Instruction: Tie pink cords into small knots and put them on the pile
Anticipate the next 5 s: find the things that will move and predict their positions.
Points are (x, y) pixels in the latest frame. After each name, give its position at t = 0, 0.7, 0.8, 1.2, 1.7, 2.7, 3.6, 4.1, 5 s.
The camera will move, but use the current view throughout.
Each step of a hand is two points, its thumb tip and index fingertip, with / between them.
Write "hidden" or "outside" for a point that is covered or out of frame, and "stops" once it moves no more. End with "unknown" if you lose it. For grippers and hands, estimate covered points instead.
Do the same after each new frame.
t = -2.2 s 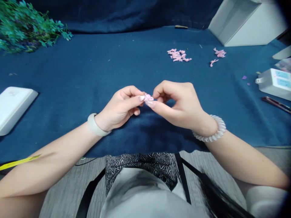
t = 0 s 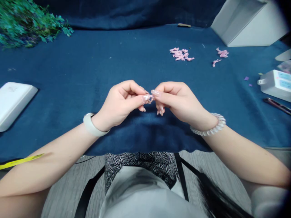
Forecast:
small knotted pink cord: (151, 97) (151, 95) (152, 95) (150, 98) (150, 96) (150, 97) (149, 96) (148, 102) (151, 105)
left hand: (154, 99)/(144, 98) (155, 99)/(149, 96) (155, 99)/(148, 97) (154, 102)/(146, 93) (152, 100)/(148, 96) (154, 101)/(147, 95) (145, 90)/(146, 93) (149, 104)/(144, 105) (154, 105)/(149, 108)
right hand: (151, 93)/(159, 104) (154, 86)/(158, 99) (158, 83)/(158, 92) (151, 97)/(156, 101) (149, 95)/(155, 101) (148, 92)/(155, 100) (150, 91)/(155, 100) (147, 98)/(151, 104) (155, 103)/(152, 106)

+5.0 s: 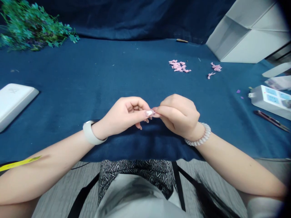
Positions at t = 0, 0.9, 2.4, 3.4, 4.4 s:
small knotted pink cord: (151, 113) (149, 105) (151, 104) (150, 110) (149, 103)
left hand: (154, 114)/(150, 116) (150, 103)/(147, 108) (152, 111)/(146, 113) (148, 114)/(147, 117) (149, 106)/(146, 110)
right hand: (155, 112)/(152, 115) (147, 106)/(152, 109) (160, 108)/(155, 107) (156, 110)/(149, 114) (151, 109)/(148, 99)

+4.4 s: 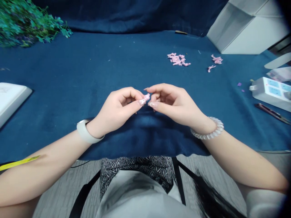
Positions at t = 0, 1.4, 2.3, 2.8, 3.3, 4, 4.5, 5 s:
small knotted pink cord: (146, 98) (148, 99) (147, 101) (147, 104) (148, 111) (147, 105) (145, 107) (144, 106)
left hand: (147, 102)/(143, 106) (141, 90)/(144, 102) (146, 98)/(147, 101) (147, 106)/(147, 108) (149, 111)/(149, 114) (147, 109)/(148, 108) (147, 107)/(148, 109) (145, 105)/(146, 107)
right hand: (149, 105)/(145, 95) (149, 97)/(154, 106) (147, 102)/(150, 107) (147, 103)/(150, 108) (147, 108)/(151, 115) (147, 109)/(144, 106) (148, 107)/(146, 107) (148, 105)/(147, 105)

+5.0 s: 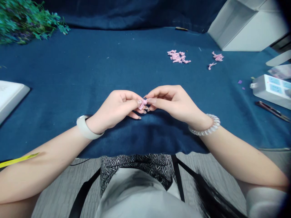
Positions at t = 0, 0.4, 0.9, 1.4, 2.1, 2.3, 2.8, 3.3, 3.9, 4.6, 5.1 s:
small knotted pink cord: (143, 104) (144, 105) (146, 105) (144, 105) (147, 105) (147, 105) (143, 102) (143, 102) (145, 99) stops
left hand: (144, 103)/(146, 105) (146, 100)/(146, 105) (150, 106)/(145, 107) (146, 94)/(146, 105) (148, 103)/(142, 109) (148, 104)/(144, 108) (142, 90)/(144, 100) (140, 91)/(144, 100) (147, 98)/(144, 101) (142, 87)/(147, 96) (145, 96)/(143, 102)
right hand: (147, 102)/(146, 103) (147, 102)/(146, 99) (146, 102)/(146, 95) (145, 102)/(146, 96) (146, 98)/(146, 95) (147, 95)/(147, 97) (148, 93)/(149, 96) (146, 98)/(149, 95) (148, 92)/(153, 99) (144, 99)/(148, 106) (146, 94)/(151, 106)

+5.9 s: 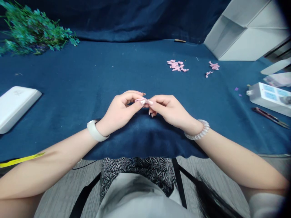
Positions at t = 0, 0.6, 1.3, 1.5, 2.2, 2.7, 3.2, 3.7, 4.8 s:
small knotted pink cord: (145, 101) (146, 101) (146, 105) (145, 105) (145, 106) (145, 111) stops
left hand: (147, 102)/(147, 104) (147, 100)/(147, 103) (147, 103)/(144, 110) (146, 103)/(142, 111) (144, 106)/(144, 111) (146, 111)/(144, 117) (146, 112)/(144, 118) (146, 112)/(146, 117) (146, 110)/(146, 115)
right hand: (146, 103)/(148, 112) (146, 101)/(150, 109) (147, 100)/(151, 110) (148, 98)/(151, 109) (147, 102)/(151, 110) (147, 104)/(150, 111) (146, 105)/(149, 111) (146, 104)/(150, 111) (148, 110)/(149, 110)

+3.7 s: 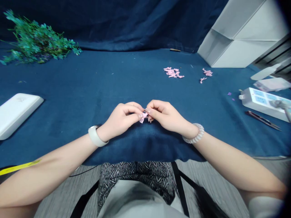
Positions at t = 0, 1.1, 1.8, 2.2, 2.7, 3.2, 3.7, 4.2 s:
small knotted pink cord: (144, 116) (144, 115) (144, 114) (146, 113) (145, 113) (142, 114) (144, 110) (145, 109)
left hand: (144, 116)/(145, 122) (144, 115)/(145, 119) (145, 113)/(146, 118) (148, 113)/(145, 113) (148, 115)/(142, 117) (141, 100)/(142, 109) (147, 110)/(144, 115) (147, 110)/(141, 114)
right hand: (144, 109)/(148, 115) (146, 114)/(147, 115) (145, 109)/(151, 113) (144, 111)/(150, 115) (143, 112)/(148, 116) (144, 111)/(149, 116) (145, 109)/(150, 114) (150, 107)/(151, 103)

